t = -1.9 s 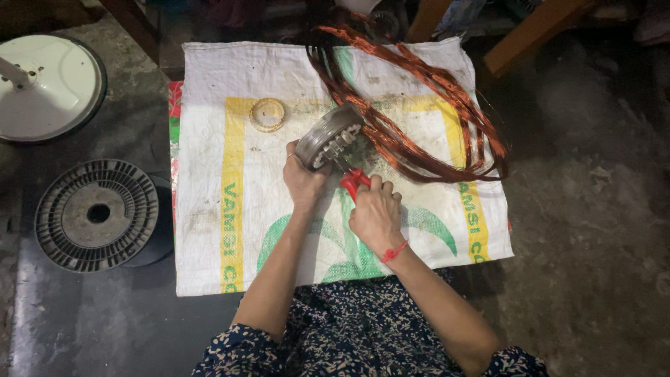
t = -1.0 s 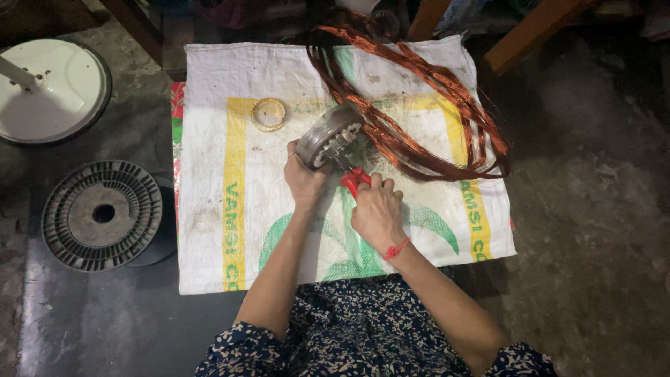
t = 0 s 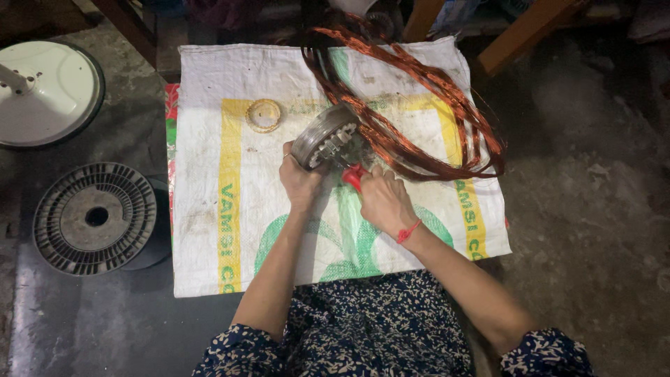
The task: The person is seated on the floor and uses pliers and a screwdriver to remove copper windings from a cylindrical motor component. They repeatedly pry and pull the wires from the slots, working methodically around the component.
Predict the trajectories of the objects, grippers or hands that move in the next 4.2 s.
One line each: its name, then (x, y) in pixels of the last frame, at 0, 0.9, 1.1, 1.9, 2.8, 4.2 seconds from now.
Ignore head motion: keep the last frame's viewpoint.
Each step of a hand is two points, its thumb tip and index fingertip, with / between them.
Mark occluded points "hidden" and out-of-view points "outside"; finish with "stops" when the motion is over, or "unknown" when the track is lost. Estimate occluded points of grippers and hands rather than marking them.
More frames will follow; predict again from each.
red-handled pliers: (354, 175) (353, 178) (351, 178) (368, 176) (387, 177) (402, 188)
left hand: (327, 160)/(304, 145) (327, 160)/(304, 145) (326, 160)/(304, 144) (326, 157)/(303, 142) (329, 157)/(306, 139) (318, 174)/(299, 134)
right hand: (370, 195)/(371, 186) (368, 198)/(369, 190) (366, 195)/(367, 188) (366, 193)/(379, 183) (349, 205)/(371, 181) (345, 135)/(359, 112)

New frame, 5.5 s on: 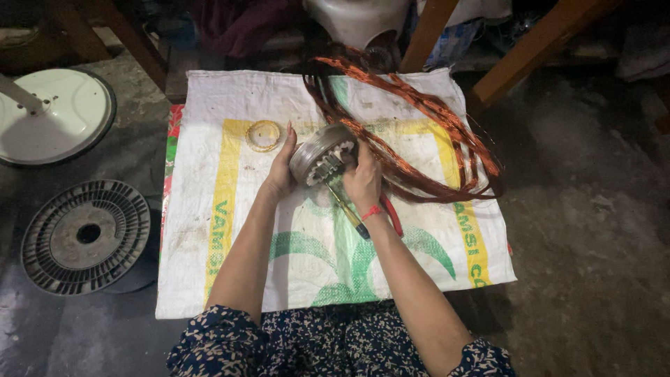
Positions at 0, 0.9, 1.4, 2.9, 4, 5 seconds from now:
red-handled pliers: (387, 207) (387, 207) (387, 207) (378, 191) (370, 182) (368, 189)
left hand: (289, 129)/(321, 142) (292, 130)/(323, 137) (272, 130)/(309, 127) (348, 130)/(318, 122) (340, 119)/(313, 117) (334, 126)/(316, 128)
right hand: (347, 155)/(354, 137) (339, 160)/(360, 138) (348, 183)/(363, 163) (362, 210)/(365, 196) (358, 210)/(359, 195) (357, 210)/(372, 203)

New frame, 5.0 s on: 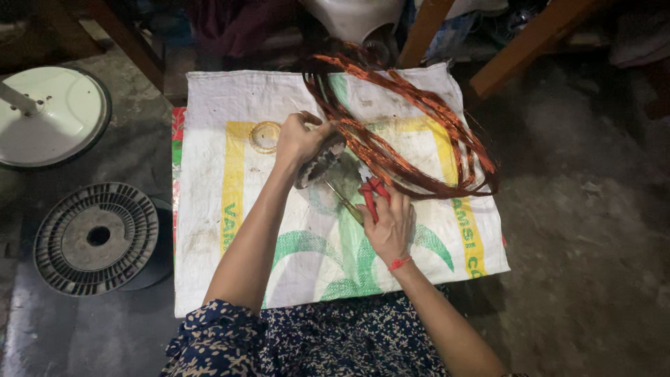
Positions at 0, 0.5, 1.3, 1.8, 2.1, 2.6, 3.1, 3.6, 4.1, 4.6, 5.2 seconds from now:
red-handled pliers: (373, 190) (369, 193) (357, 191) (358, 186) (357, 185) (358, 180) (358, 182) (359, 182) (360, 189) stops
right hand: (360, 207)/(375, 199) (362, 221)/(372, 203) (370, 213)/(367, 200) (370, 210)/(367, 197) (366, 207)/(364, 197) (372, 204)/(369, 193) (371, 204)/(367, 192) (371, 204)/(368, 194) (374, 211)/(372, 201) stops

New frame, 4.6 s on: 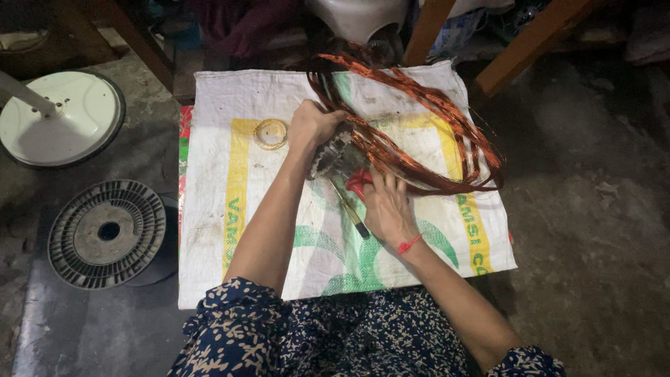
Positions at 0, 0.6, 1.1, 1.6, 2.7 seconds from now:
red-handled pliers: (360, 182) (363, 184) (369, 190) (373, 189) (367, 189)
left hand: (345, 114)/(318, 116) (345, 114)/(320, 117) (345, 111)/(322, 122) (327, 119)/(312, 115) (322, 115)/(313, 117)
right hand: (374, 201)/(371, 191) (377, 202)/(375, 194) (361, 201)/(373, 185) (364, 199)/(379, 187) (363, 213)/(373, 186)

